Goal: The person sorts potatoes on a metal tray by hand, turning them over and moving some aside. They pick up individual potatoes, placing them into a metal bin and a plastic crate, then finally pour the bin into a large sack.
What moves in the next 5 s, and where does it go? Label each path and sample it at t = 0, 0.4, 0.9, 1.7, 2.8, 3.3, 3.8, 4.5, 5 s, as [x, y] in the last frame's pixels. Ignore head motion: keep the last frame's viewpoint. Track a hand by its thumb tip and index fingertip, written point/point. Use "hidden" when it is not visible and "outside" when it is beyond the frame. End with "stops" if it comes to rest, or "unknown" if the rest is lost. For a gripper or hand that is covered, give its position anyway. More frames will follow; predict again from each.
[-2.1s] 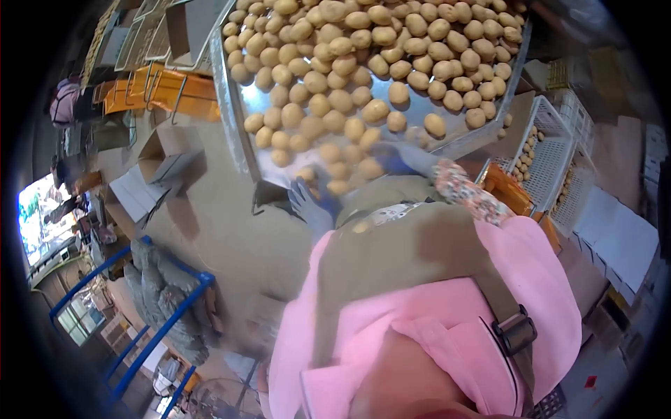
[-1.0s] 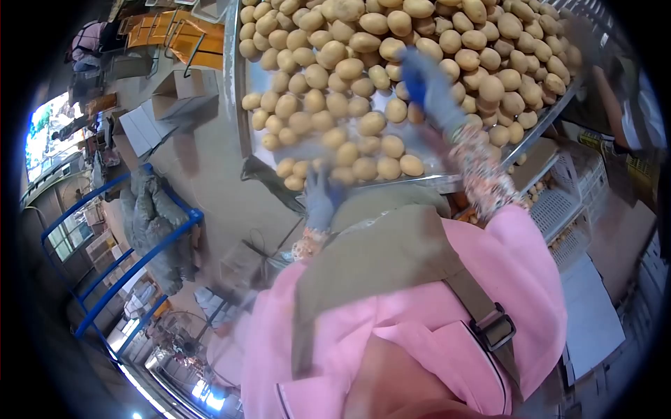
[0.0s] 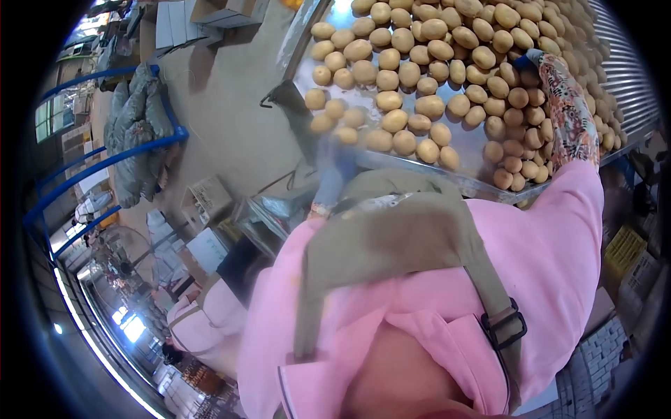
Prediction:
large blemished potato: hidden hidden hidden [484, 159] [453, 190] hidden hidden hidden hidden
left hand: [351, 151]/[338, 135] [333, 162]/[325, 154] [342, 148]/[333, 136] [396, 141]/[400, 114] [385, 143]/[392, 120] [395, 120]/[398, 100] [348, 126]/[336, 102] [337, 114]/[315, 103] [338, 115]/[316, 104]
right hand: [514, 62]/[519, 53] [510, 67]/[512, 57] [513, 64]/[508, 58] [468, 161]/[508, 152] [441, 194]/[460, 176] [492, 219]/[500, 211] [446, 138]/[445, 120] [531, 46]/[544, 42] [536, 49]/[549, 47]

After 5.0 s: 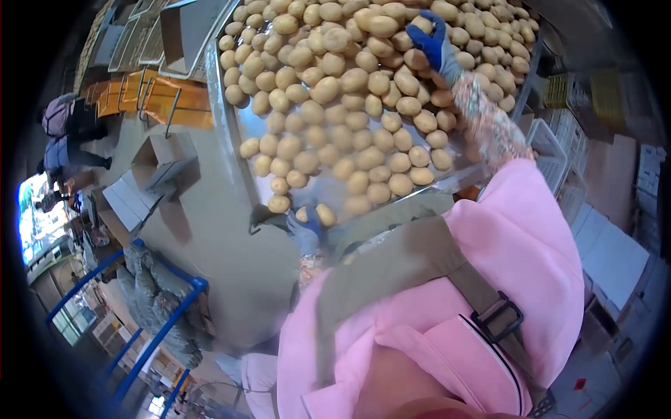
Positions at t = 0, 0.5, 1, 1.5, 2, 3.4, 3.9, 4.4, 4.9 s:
oval yellow potato: [421, 26] [461, 207] hidden hidden hidden hidden hidden hidden hidden
left hand: [313, 207]/[290, 209] [352, 189]/[343, 168] [386, 198]/[383, 170] [343, 214]/[309, 206] [321, 208]/[290, 209] [306, 179]/[287, 167] [352, 184]/[341, 162] [330, 219]/[312, 206] [323, 178]/[291, 168]
right hand: [413, 31]/[421, 15] [453, 204]/[466, 194] [494, 206]/[492, 198] [412, 187]/[403, 177] [405, 186]/[401, 174] [392, 183]/[392, 168] [485, 184]/[485, 175] [394, 173]/[389, 160] [388, 155]/[376, 147]

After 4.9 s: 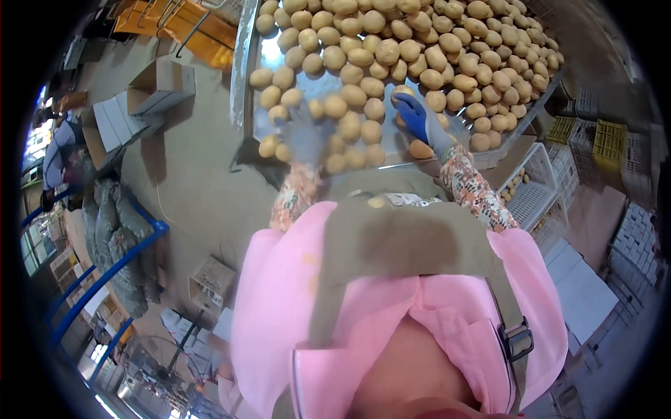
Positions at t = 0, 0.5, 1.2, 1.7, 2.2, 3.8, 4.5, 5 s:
round yellow potato: hidden hidden hidden hidden hidden hidden [448, 171] [481, 235]
left hand: [330, 121]/[300, 103] [327, 142]/[300, 126] [346, 159]/[332, 136] [366, 155]/[337, 135] [366, 154]/[337, 138] [363, 149]/[348, 127] [359, 147]/[341, 124] [357, 153]/[338, 128]
right hand: [402, 116]/[392, 104] [404, 87]/[407, 64] [356, 131]/[346, 110] [409, 99]/[399, 85] outside [443, 144]/[432, 129] [441, 167]/[446, 151] [477, 226]/[475, 226]

